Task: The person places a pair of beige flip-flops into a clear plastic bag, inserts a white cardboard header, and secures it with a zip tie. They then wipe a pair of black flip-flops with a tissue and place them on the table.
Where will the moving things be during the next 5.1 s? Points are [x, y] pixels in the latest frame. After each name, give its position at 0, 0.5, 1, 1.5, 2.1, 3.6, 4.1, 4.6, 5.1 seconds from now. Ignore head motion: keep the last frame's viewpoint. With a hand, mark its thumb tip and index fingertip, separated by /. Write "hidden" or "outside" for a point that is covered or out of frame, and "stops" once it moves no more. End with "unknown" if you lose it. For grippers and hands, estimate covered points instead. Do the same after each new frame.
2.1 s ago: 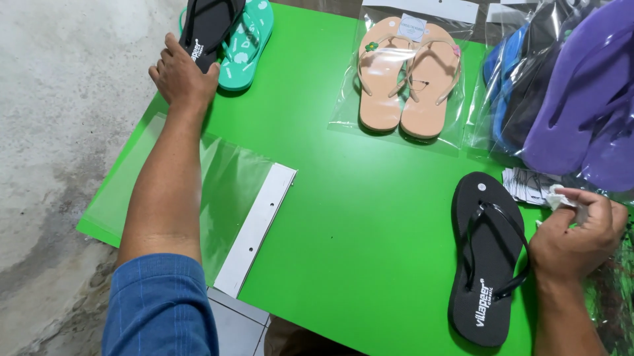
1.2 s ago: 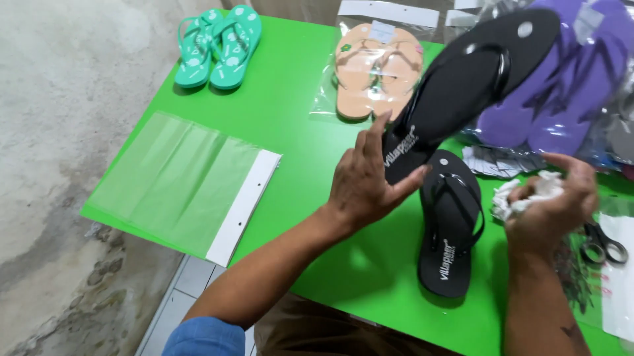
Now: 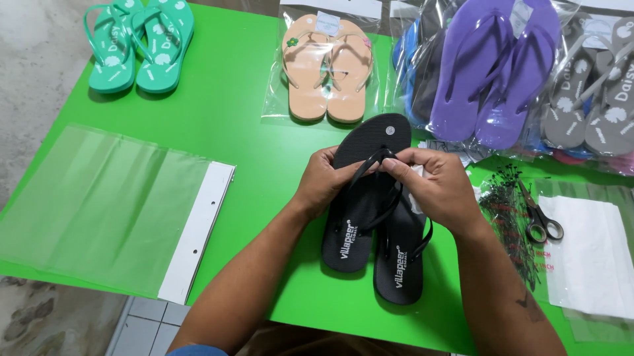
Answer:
black flip-flop: [363, 193] [352, 181] [361, 193] [350, 179] [354, 185] [329, 170] [331, 172] [338, 179] [319, 159]
crumpled white tissue: [417, 183] [425, 149] [395, 147] [387, 164] [405, 142] [360, 192] [380, 163] [385, 176] [373, 179]
left hand: [378, 164]/[369, 162] [360, 152]/[352, 154] [371, 163]/[360, 166] [362, 150]/[360, 150] [353, 153]/[367, 160] [310, 125]/[331, 139] [313, 121]/[342, 140] [322, 129]/[347, 141] [291, 113]/[326, 118]
right hand: [380, 161]/[379, 171] [392, 158]/[406, 136] [388, 139]/[391, 144] [382, 142]/[372, 163] [401, 131]/[399, 126] [357, 166]/[338, 174] [376, 148]/[380, 146] [378, 154]/[366, 163] [374, 158]/[361, 160]

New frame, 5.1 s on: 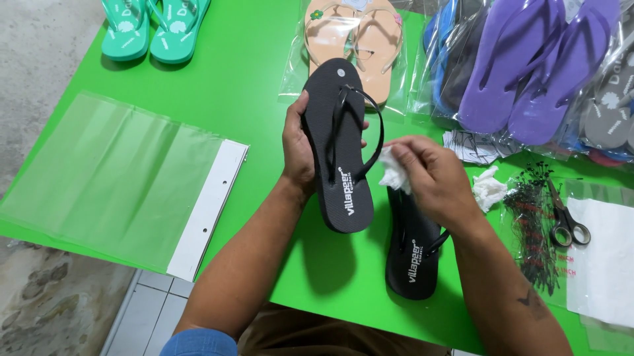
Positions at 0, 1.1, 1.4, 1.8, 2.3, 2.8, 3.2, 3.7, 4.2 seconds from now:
black flip-flop: [338, 145] [368, 170] [376, 170] [381, 182] [379, 183] [361, 160] [372, 176] [377, 187] [379, 194]
crumpled white tissue: [394, 170] [440, 136] [442, 126] [399, 153] [442, 121] [396, 142] [449, 119] [480, 114] [481, 121]
left hand: [312, 93]/[349, 101] [388, 144]/[388, 140] [409, 180]/[399, 149] [415, 197]/[407, 159] [411, 180]/[407, 163] [351, 109]/[367, 134] [382, 138]/[378, 145] [389, 145]/[385, 153] [391, 155]/[386, 162]
right hand: [398, 148]/[382, 149] [434, 118]/[440, 110] [431, 131]/[446, 103] [394, 146]/[397, 139] [437, 115]/[448, 111] [393, 143]/[405, 136] [446, 116]/[455, 101] [480, 101]/[469, 112] [487, 99]/[466, 123]

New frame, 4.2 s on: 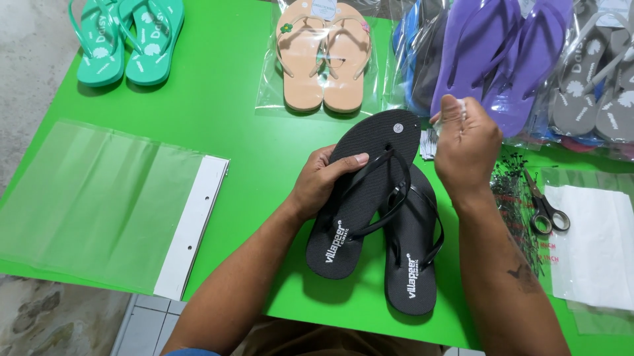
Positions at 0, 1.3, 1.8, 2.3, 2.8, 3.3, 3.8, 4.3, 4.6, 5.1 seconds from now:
black flip-flop: [360, 194] [357, 186] [329, 155] [335, 143] [334, 148] [318, 139] [332, 144] [354, 165] [341, 153] [324, 141]
crumpled white tissue: [452, 116] hidden hidden [388, 136] [391, 138] [347, 176] [393, 142] [410, 128] [379, 154] [360, 198]
left hand: [368, 156]/[364, 162] [362, 147]/[359, 154] [309, 111]/[312, 126] [313, 117]/[342, 115] [309, 120]/[336, 118] [288, 110]/[308, 106] [328, 111]/[330, 124] [356, 135]/[357, 138] [341, 125]/[345, 131] [316, 115]/[327, 119]
right hand: [455, 95]/[439, 119] [422, 115]/[409, 160] [358, 158]/[357, 175] [388, 147]/[379, 143] [385, 135]/[370, 133] [352, 168]/[342, 159] [380, 142]/[384, 134] [397, 126]/[405, 119] [370, 154]/[372, 143] [362, 203]/[349, 199]

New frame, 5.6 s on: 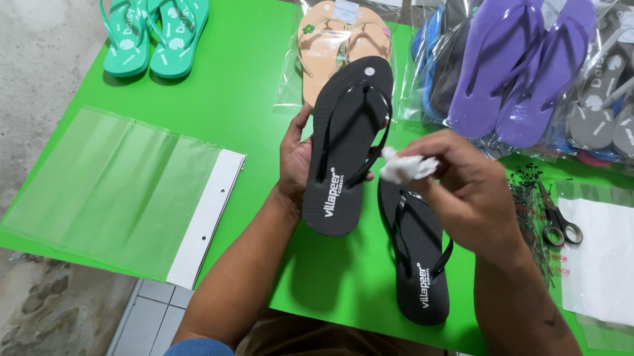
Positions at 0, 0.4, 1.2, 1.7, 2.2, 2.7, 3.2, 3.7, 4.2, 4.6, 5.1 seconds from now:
black flip-flop: [347, 146] [368, 165] [364, 189] [355, 165] [314, 144] [330, 140] [371, 171] [345, 146] [297, 122] [286, 123] [318, 131]
crumpled white tissue: [407, 167] [467, 111] [413, 149] [341, 204] [319, 227] [361, 182] [445, 119] [383, 160] [370, 171] [335, 202] [444, 191]
left hand: [307, 106]/[352, 116] [356, 145]/[385, 171] [382, 150]/[388, 128] [377, 143]/[358, 108] [303, 99]/[329, 124] [297, 106]/[338, 111] [375, 142]/[382, 144] [343, 115]/[349, 119] [275, 99]/[286, 93] [257, 103]/[269, 98] [303, 105]/[294, 102]
right hand: [407, 174]/[403, 157] [459, 115]/[464, 105] [420, 153]/[407, 141] [354, 210]/[337, 205] [333, 235]/[314, 228] [372, 195]/[361, 179] [435, 120]/[445, 114] [376, 164]/[379, 152] [366, 176]/[368, 162] [337, 206]/[337, 193] [442, 196]/[447, 180]

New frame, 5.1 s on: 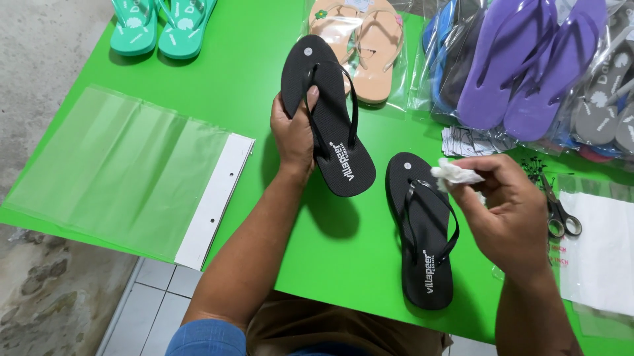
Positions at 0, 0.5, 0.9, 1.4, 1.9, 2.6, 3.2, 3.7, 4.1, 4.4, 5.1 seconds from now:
black flip-flop: [326, 117] [351, 180] [350, 201] [354, 201] [352, 201] [348, 202] [351, 201] [339, 195] [336, 187] stops
black flip-flop: [420, 229] [420, 229] [438, 220] [412, 204] [407, 203] [399, 203] [406, 205] [393, 200] [385, 195] stops
crumpled white tissue: [455, 175] [494, 218] stops
left hand: [313, 90]/[303, 87] [338, 144]/[331, 130] [347, 166]/[322, 143] [364, 227]/[348, 146] [361, 235]/[363, 134] [356, 235]/[361, 149] [363, 259]/[326, 182] [349, 252]/[317, 177] [392, 261]/[357, 188] [487, 301]/[482, 225] [536, 262]/[537, 204]
right hand: [450, 182]/[455, 167] [497, 231]/[516, 208] [447, 211]/[467, 190] [423, 198]/[435, 173] [397, 241]/[398, 150] [397, 241]/[389, 153] [413, 259]/[450, 200] [390, 263]/[425, 202] [462, 242]/[473, 190] [585, 140]/[585, 133] [508, 159]/[506, 150]

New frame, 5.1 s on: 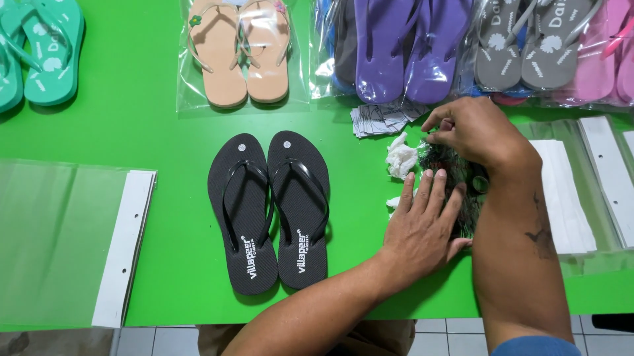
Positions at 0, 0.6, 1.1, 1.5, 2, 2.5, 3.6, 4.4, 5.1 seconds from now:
thin black zip tie: hidden [436, 115] [449, 91] [364, 163] [307, 183] [284, 199] stops
left hand: [472, 243]/[460, 185] [473, 244]/[457, 185] [484, 252]/[482, 193] [435, 272]/[433, 245] [248, 209]/[250, 202] [279, 206]/[273, 195] [277, 210]/[275, 211] [278, 202]/[272, 192] [277, 201]/[277, 193]
right hand: [427, 141]/[426, 131] [423, 95]/[423, 96] [459, 66]/[455, 66] [388, 116]/[408, 79] [322, 183]/[318, 173] [300, 200]/[294, 190] [298, 195]/[305, 189] [294, 200]/[296, 194] [287, 202]/[289, 197]

